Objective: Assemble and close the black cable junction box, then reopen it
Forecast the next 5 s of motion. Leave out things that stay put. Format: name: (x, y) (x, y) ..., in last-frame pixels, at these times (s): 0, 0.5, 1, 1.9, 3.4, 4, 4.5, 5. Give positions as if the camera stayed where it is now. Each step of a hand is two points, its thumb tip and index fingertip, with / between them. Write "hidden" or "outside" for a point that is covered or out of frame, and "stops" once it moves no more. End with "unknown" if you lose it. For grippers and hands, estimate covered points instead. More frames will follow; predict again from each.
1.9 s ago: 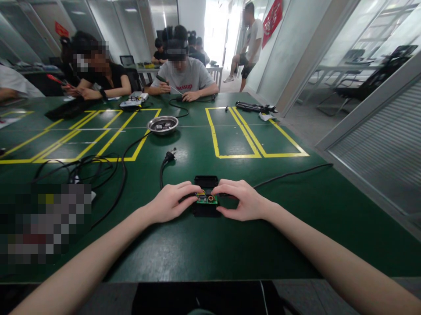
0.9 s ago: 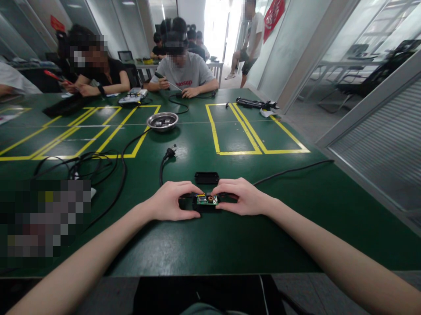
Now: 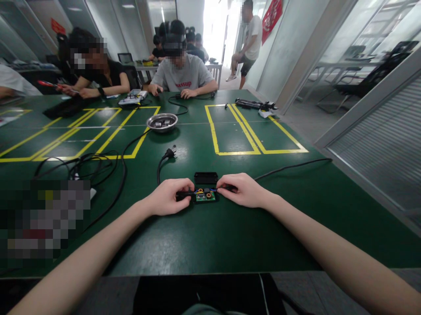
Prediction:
black junction box cover: (206, 178) (206, 178) (206, 178) (206, 178) (205, 183) (206, 186) (207, 191) (207, 191)
left hand: (189, 198)/(192, 196) (188, 195)/(182, 200) (190, 195)/(184, 202) (192, 188)/(189, 193) (196, 203)/(202, 176) (197, 203)/(202, 184) (197, 203)/(202, 190) (198, 202)/(202, 189)
right hand: (218, 191)/(218, 192) (219, 187)/(224, 194) (217, 189)/(224, 196) (219, 182)/(229, 189) (217, 184)/(213, 179) (215, 190)/(214, 187) (218, 200)/(213, 191) (221, 201)/(211, 191)

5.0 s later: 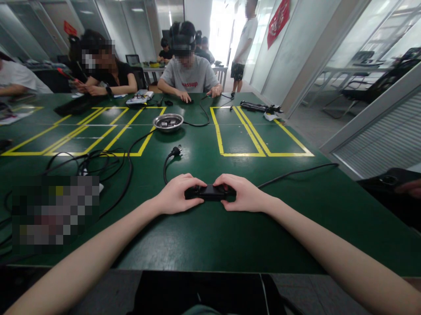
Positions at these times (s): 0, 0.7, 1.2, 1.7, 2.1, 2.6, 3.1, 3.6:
left hand: (201, 201)/(206, 189) (200, 195)/(205, 187) (201, 195)/(204, 188) (209, 198)/(207, 189) (211, 199)/(207, 186) (212, 192)/(206, 193) (214, 199)/(201, 192) (210, 197)/(204, 191)
right hand: (225, 202)/(215, 191) (220, 194)/(208, 186) (218, 195)/(208, 187) (216, 197)/(209, 188) (214, 196)/(209, 185) (219, 196)/(207, 188) (221, 195)/(207, 184) (214, 197)/(209, 184)

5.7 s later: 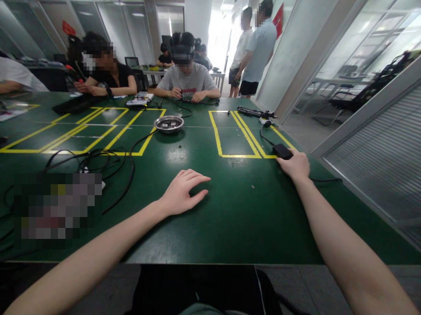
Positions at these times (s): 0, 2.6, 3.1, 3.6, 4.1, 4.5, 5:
green circuit board with black power cable: (282, 152) (272, 156) (209, 205) (213, 196) (208, 191) (207, 190) (207, 188)
black junction box cover: (282, 151) (263, 157) (198, 202) (205, 187) (204, 179) stops
black junction box base: (282, 156) (269, 161) (215, 220) (215, 220) (210, 205) stops
left hand: (206, 191)/(210, 183) (207, 196)/(211, 195) (212, 217)/(211, 196) (206, 218)/(214, 182) (203, 203)/(206, 186) (205, 195)/(206, 186) (205, 196)/(206, 178)
right hand: (276, 158)/(284, 152) (265, 159)/(265, 157) (213, 209)/(206, 204) (220, 200)/(212, 192) (216, 193)/(212, 189) (213, 193)/(211, 189) (212, 187)/(212, 190)

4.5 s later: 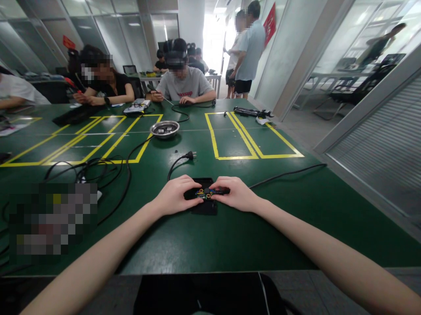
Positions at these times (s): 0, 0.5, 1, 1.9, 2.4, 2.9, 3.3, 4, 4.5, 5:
green circuit board with black power cable: (205, 194) (204, 192) (204, 192) (202, 186) (203, 185) (203, 183) (203, 183) (203, 184) (204, 193) (203, 188)
black junction box cover: (203, 183) (203, 181) (203, 176) stops
black junction box base: (206, 207) (207, 206) (208, 206) (206, 200) (205, 197) (205, 196) (205, 196) (205, 196) (205, 196) (203, 193)
left hand: (203, 200)/(203, 190) (204, 200)/(204, 182) (204, 201)/(206, 180) (204, 195)/(204, 177) (205, 192)/(203, 178) (192, 186)/(193, 174) (190, 185)/(194, 179) (187, 185)/(184, 188) (185, 192)/(182, 196) (187, 190)/(187, 189)
right hand: (211, 197)/(209, 193) (210, 191)/(210, 194) (210, 190)/(210, 192) (207, 184)/(207, 185) (207, 182)/(207, 184) (208, 182)/(208, 183) (208, 181)/(208, 182) (223, 173)/(236, 184) (222, 180)/(236, 188) (218, 183)/(220, 189)

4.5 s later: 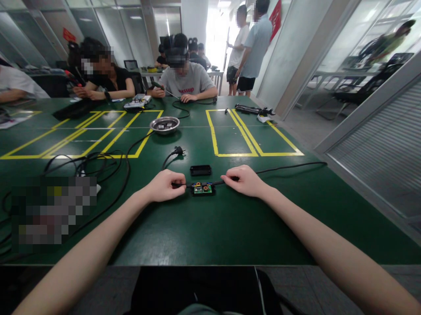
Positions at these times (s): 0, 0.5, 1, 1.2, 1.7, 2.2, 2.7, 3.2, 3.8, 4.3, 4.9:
black junction box cover: (201, 170) (201, 170) (201, 170) (201, 170) (201, 170) (201, 174) (202, 184) (202, 183) (208, 183) (204, 184) (204, 186)
left hand: (184, 187)/(180, 191) (185, 185)/(185, 185) (189, 186)/(190, 189) (189, 185)/(188, 191) (191, 184)/(191, 183) (196, 192)/(194, 181) (196, 192)/(196, 185) (192, 193)/(194, 179) (142, 180)/(127, 162) (197, 200)/(198, 176) (199, 195)/(200, 185)
right hand: (221, 177)/(235, 185) (216, 179)/(219, 185) (216, 185)/(212, 186) (216, 184)/(214, 190) (211, 181)/(208, 178) (210, 183)/(203, 178) (210, 186)/(206, 183) (210, 190)/(204, 184) (213, 191)/(205, 184) (211, 193)/(204, 186) (214, 196)/(203, 186)

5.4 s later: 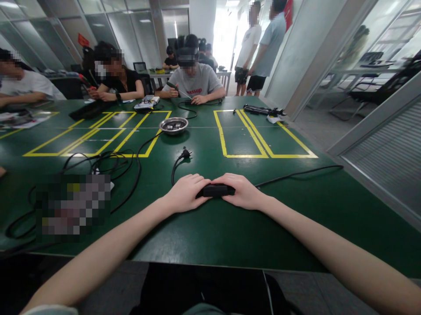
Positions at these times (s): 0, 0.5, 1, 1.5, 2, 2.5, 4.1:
black junction box cover: (214, 190) (214, 191) (212, 192) (208, 189) (211, 188) (213, 189) (207, 185)

